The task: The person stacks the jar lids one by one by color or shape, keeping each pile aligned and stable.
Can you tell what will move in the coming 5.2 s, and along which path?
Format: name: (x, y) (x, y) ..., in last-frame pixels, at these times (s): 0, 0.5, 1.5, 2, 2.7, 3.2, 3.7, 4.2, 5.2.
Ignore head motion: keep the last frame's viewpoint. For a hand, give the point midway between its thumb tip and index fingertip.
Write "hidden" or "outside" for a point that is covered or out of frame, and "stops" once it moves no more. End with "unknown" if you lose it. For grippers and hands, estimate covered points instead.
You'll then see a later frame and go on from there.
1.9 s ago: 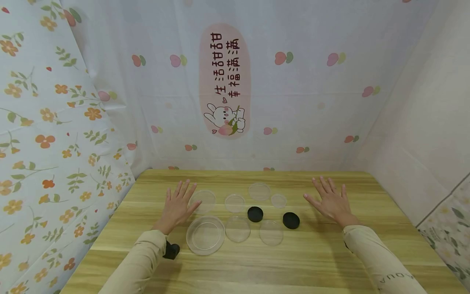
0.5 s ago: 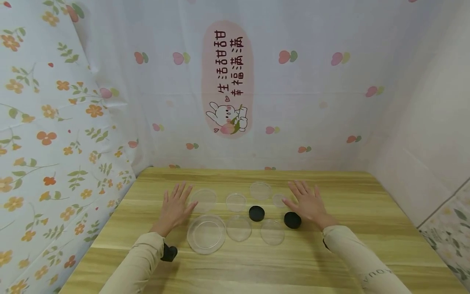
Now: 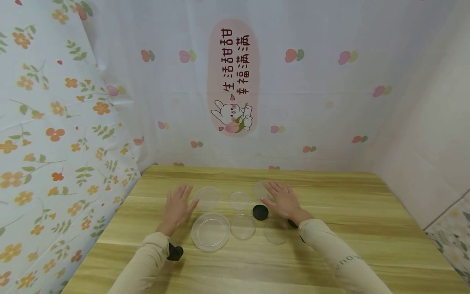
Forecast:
large clear plastic lid: (209, 198) (209, 198) (209, 198) (206, 198) (205, 199) (207, 193) (208, 198) (210, 210) (210, 228)
left hand: (197, 193) (195, 195) (194, 198) (194, 199) (196, 198) (196, 194) (198, 196) (199, 207) (202, 222)
right hand: (265, 192) (242, 192) (222, 193) (221, 196) (218, 195) (220, 188) (223, 192) (226, 203) (224, 220)

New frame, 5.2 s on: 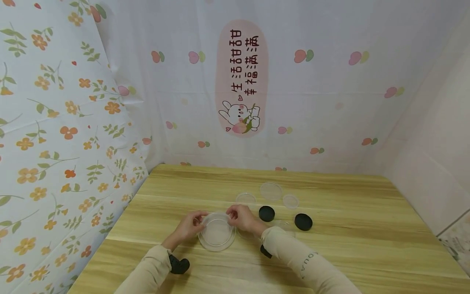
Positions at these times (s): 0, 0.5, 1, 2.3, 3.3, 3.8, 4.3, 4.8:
left hand: (208, 221) (208, 223) (209, 222) (223, 214) (247, 216) stops
right hand: (230, 220) (230, 221) (230, 221) (259, 218) (264, 225) stops

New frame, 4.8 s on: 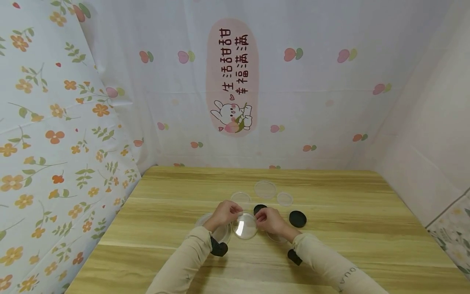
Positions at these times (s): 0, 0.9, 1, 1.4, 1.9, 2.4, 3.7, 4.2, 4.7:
clear plastic lid: (245, 226) (238, 215) (234, 214) (222, 214) (212, 220) (212, 225) stops
left hand: (242, 214) (231, 206) (229, 205) (215, 207) (205, 212) (203, 217) (203, 220) (205, 217) (215, 211)
right hand: (259, 222) (250, 208) (247, 208) (235, 208) (225, 212) (224, 217) (223, 218) (224, 217) (239, 211)

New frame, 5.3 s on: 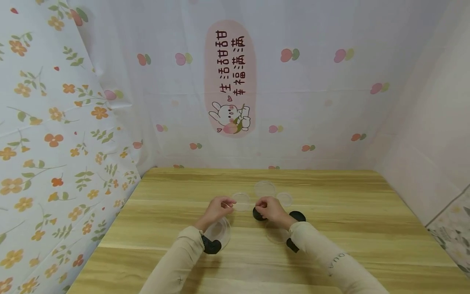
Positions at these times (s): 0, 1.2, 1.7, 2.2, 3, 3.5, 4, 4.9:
frosted clear plastic lid: (265, 189) (265, 189) (264, 190) (264, 191) (259, 195) (258, 195) (258, 191) (250, 192)
left hand: (236, 207) (259, 193) (259, 192) (261, 195) (254, 197) (253, 196) (252, 192) (242, 191)
right hand: (258, 208) (275, 185) (274, 185) (273, 187) (271, 192) (269, 193) (268, 187) (262, 188)

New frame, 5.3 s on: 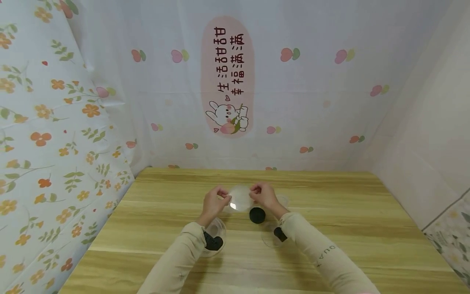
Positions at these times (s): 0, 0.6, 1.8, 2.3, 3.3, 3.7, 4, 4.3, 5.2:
frosted clear plastic lid: (240, 198) (227, 210) (205, 229) stops
left hand: (232, 197) (217, 207) (199, 222) (197, 224) (195, 221) (195, 215) (209, 208) (230, 208) (266, 232)
right hand: (253, 194) (240, 204) (220, 220) (218, 222) (218, 221) (232, 220) (249, 217) (261, 215) (285, 227)

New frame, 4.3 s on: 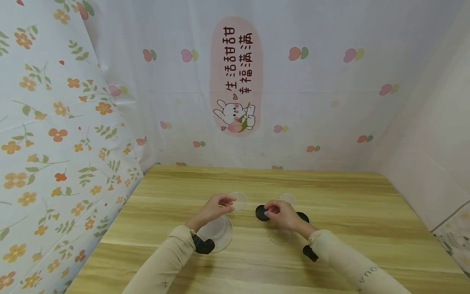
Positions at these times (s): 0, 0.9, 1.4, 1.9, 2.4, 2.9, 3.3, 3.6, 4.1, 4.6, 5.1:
thin clear plastic lid: (279, 233) (279, 233) (280, 233) (278, 234) (273, 232) (257, 222) (241, 219) (232, 220) (217, 221) (213, 224) (212, 225)
left hand: (237, 205) (272, 230) (272, 230) (270, 229) (265, 223) (251, 214) (234, 212) (224, 212) (211, 212) (205, 216) (204, 217)
right hand: (268, 212) (291, 225) (289, 227) (288, 228) (283, 224) (268, 216) (252, 214) (244, 213) (229, 213) (224, 216) (223, 217)

